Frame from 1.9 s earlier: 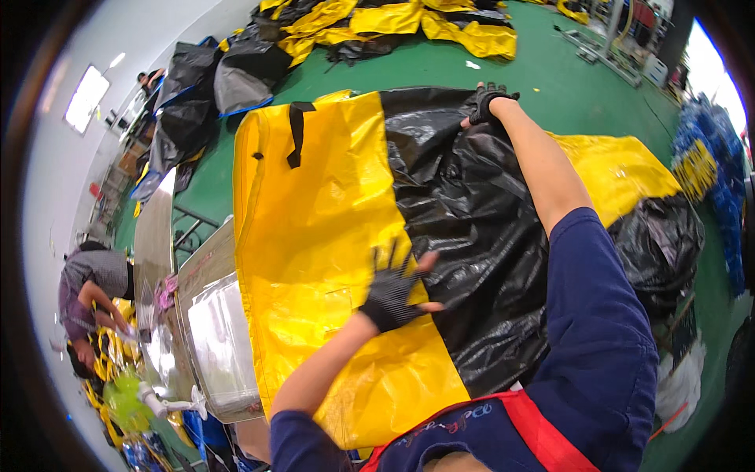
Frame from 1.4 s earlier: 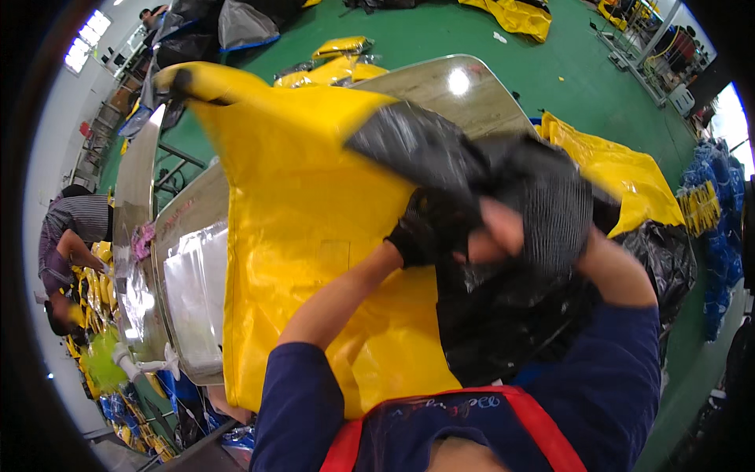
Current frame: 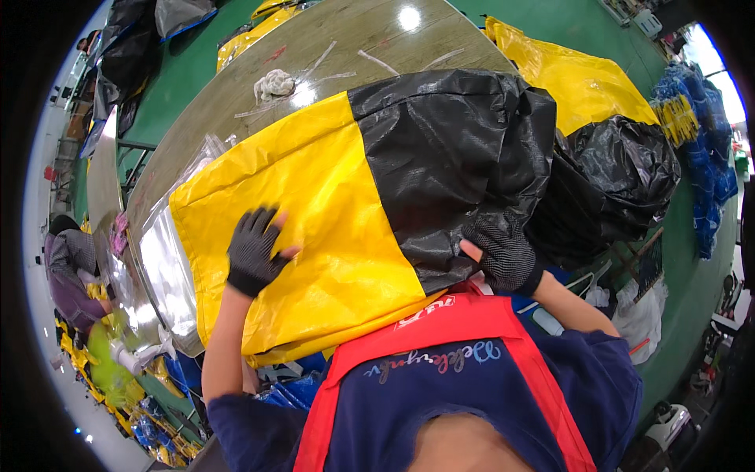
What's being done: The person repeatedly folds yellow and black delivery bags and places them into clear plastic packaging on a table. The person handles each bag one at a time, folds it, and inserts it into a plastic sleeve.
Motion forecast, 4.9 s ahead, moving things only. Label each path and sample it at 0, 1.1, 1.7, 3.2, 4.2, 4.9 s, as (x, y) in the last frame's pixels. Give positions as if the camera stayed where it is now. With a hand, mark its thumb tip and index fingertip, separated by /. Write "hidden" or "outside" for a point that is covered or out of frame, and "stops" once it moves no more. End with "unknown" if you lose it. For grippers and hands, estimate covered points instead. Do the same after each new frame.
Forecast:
yellow and black delivery bag: (360, 206) (335, 184) (353, 163) (315, 188) (366, 157) (385, 167)
left hand: (304, 252)/(292, 211) (211, 277)/(208, 274) (243, 212)/(225, 193) (278, 184)/(265, 158) (397, 129)/(365, 107) (400, 115)/(400, 98)
right hand: (471, 264)/(465, 230) (419, 93)/(424, 89) (440, 98)/(455, 73) (379, 192)/(359, 170) (337, 227)/(324, 204) (425, 212)/(426, 167)

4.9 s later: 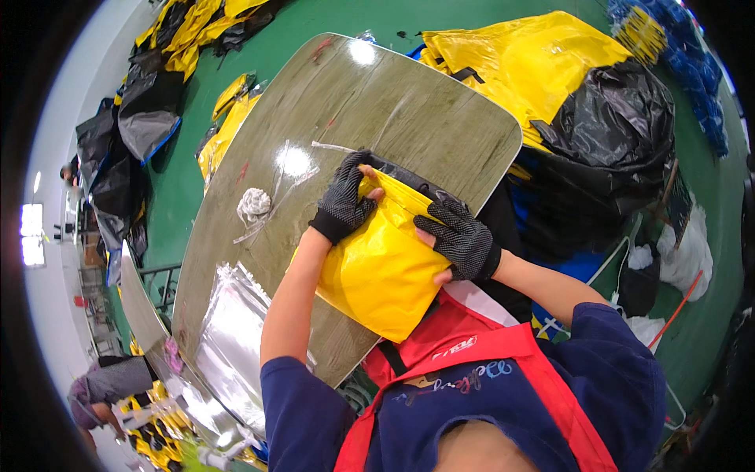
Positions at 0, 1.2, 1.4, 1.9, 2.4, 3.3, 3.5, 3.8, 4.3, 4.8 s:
yellow and black delivery bag: (383, 250) (389, 166) (391, 162) (406, 233) (408, 230) (393, 262) (370, 331) (375, 332) (378, 323) (376, 326)
clear plastic sleeve: (242, 342) (247, 370) (245, 363) (275, 318) (280, 314) (287, 319) (265, 328) (257, 325) (262, 262) (270, 258)
left hand: (379, 192)/(373, 174) (267, 345)/(245, 334) (268, 329)/(260, 315) (320, 294)/(305, 276) (314, 292)/(306, 274) (294, 297)/(295, 275) (317, 322)/(306, 297) (330, 331)/(308, 307) (333, 328)/(309, 309) (319, 328)/(294, 314)
right hand: (434, 279)/(421, 237) (445, 158)/(440, 160) (452, 157)/(443, 158) (451, 191)/(445, 188) (455, 185)/(448, 184) (437, 217)/(433, 213) (417, 291)/(415, 280) (313, 257)/(324, 255) (375, 241)/(378, 239) (383, 239)/(388, 234)

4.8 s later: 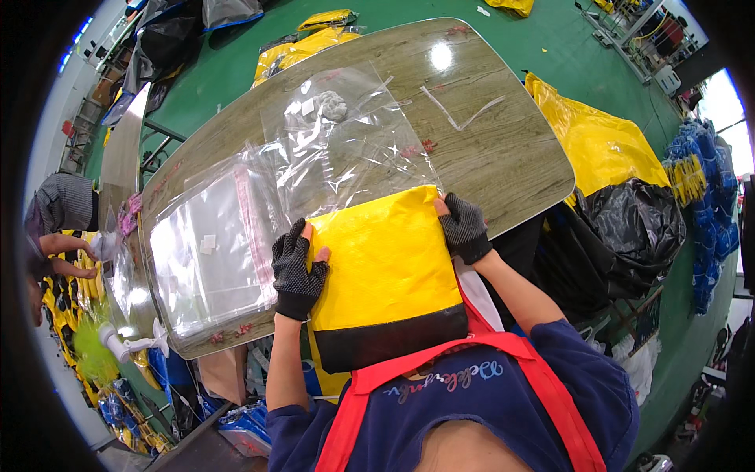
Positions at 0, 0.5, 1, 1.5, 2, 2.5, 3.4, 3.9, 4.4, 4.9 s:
yellow and black delivery bag: (383, 277) (384, 276) (377, 279) (395, 274) (390, 273) (390, 276) (390, 271) (386, 271) (391, 276) (403, 271)
clear plastic sleeve: (348, 147) (348, 149) (351, 149) (351, 152) (351, 153) (357, 158) (357, 151) (370, 168) (369, 180) (389, 186)
left hand: (322, 252)/(306, 225) (311, 251)/(306, 233) (299, 235)/(308, 227) (331, 255)/(327, 252) (406, 200)/(404, 182) (413, 211)/(417, 198) (423, 211)/(432, 193) (302, 231)/(286, 213) (344, 306)/(343, 286) (324, 259)/(338, 251)
right hand: (434, 201)/(436, 201) (444, 205)/(440, 202) (451, 204)/(441, 209) (440, 206)/(442, 204) (436, 189)/(432, 188) (440, 198)/(441, 189) (438, 201)/(439, 195) (457, 239)/(457, 231) (453, 316)/(455, 266) (459, 237)/(449, 222)

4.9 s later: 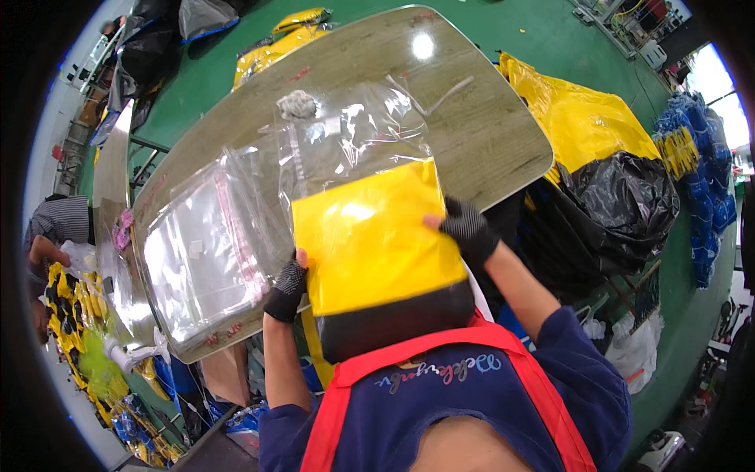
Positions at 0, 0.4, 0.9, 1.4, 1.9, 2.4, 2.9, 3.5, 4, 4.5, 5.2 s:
yellow and black delivery bag: (380, 260) (374, 265) (385, 268) (394, 270) (396, 266) (389, 264) (369, 213) (366, 171) (422, 70) (416, 86) (409, 133)
clear plastic sleeve: (360, 177) (361, 195) (375, 214) (383, 225) (386, 228) (386, 243) (360, 193) (352, 160) (422, 57) (409, 79) (409, 133)
left hand: (302, 254)/(318, 246) (343, 324)/(338, 296) (324, 272)/(330, 257) (343, 272)/(337, 251) (341, 266)/(343, 252) (321, 249)/(332, 238) (358, 305)/(349, 274) (430, 224)/(445, 167) (433, 178)/(391, 146) (436, 208)/(434, 206) (358, 186)/(281, 108)
right hand: (432, 222)/(423, 208) (447, 319)/(450, 278) (442, 254)/(430, 236) (464, 252)/(461, 242) (457, 225)/(451, 213) (450, 247)/(444, 219) (470, 269)/(463, 209) (427, 216)/(441, 170) (510, 146)/(486, 123) (507, 125)/(482, 104) (501, 124)/(494, 113)

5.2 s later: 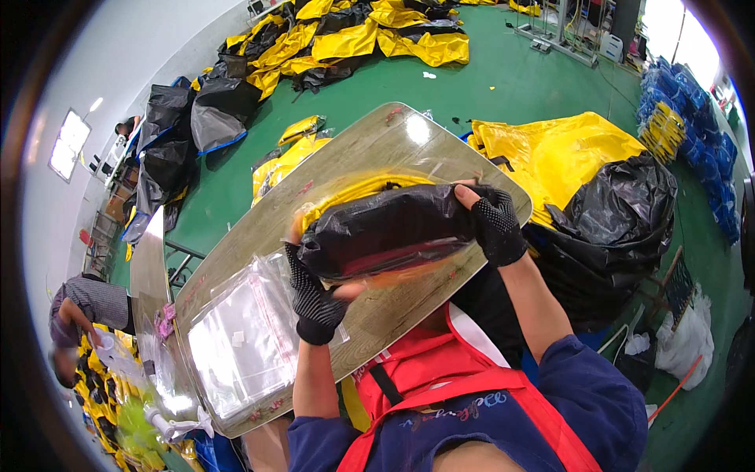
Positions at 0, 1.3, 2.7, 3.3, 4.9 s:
yellow and black delivery bag: (383, 227) (403, 306) (393, 303) (404, 315) hidden
clear plastic sleeve: (383, 227) (398, 292) (389, 296) (403, 313) hidden
yellow and black delivery bag: (584, 175) (584, 175) (584, 175) (584, 175) (384, 233)
left hand: (353, 272)/(292, 224) (300, 248)/(317, 250) (293, 266)/(305, 260) (336, 288)/(328, 272) (243, 292)/(240, 287)
right hand: (456, 198)/(450, 190) (415, 180)/(419, 186) (399, 197)/(391, 200) (427, 247)/(422, 233) (509, 219)/(509, 203)

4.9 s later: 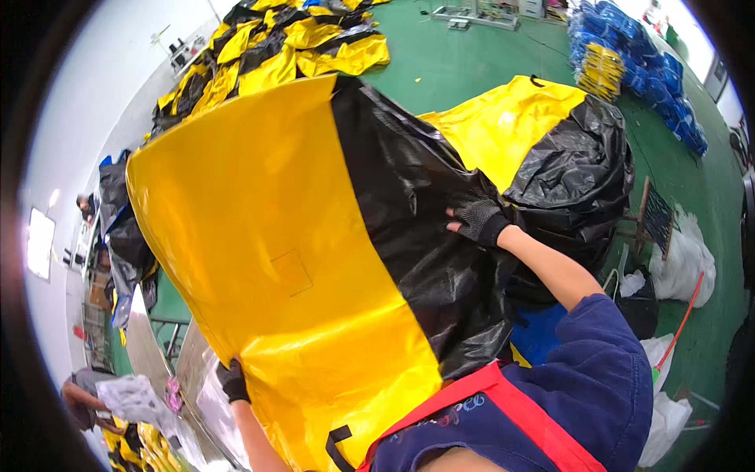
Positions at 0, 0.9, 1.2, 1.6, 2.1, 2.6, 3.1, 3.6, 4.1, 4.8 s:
yellow and black delivery bag: (336, 260) (373, 271) (368, 257) (384, 259) (390, 324) (394, 324) (390, 322) (373, 328) (350, 326) (374, 314)
left hand: (230, 351)/(227, 347) (434, 231)/(426, 202) (433, 234)/(422, 205) (470, 236)/(455, 208) (359, 261)/(346, 233) (213, 425)/(207, 420) (315, 398)/(288, 373) (280, 409)/(261, 406) (298, 453)/(291, 449) (305, 442)/(284, 435)
right hand: (450, 209)/(446, 194) (457, 184)/(465, 181) (457, 192)/(441, 167) (386, 141)/(384, 107) (483, 264)/(456, 266) (490, 284)/(461, 267) (454, 291)/(412, 234) (449, 337)/(423, 338) (448, 337)/(421, 314) (450, 317)/(435, 316)

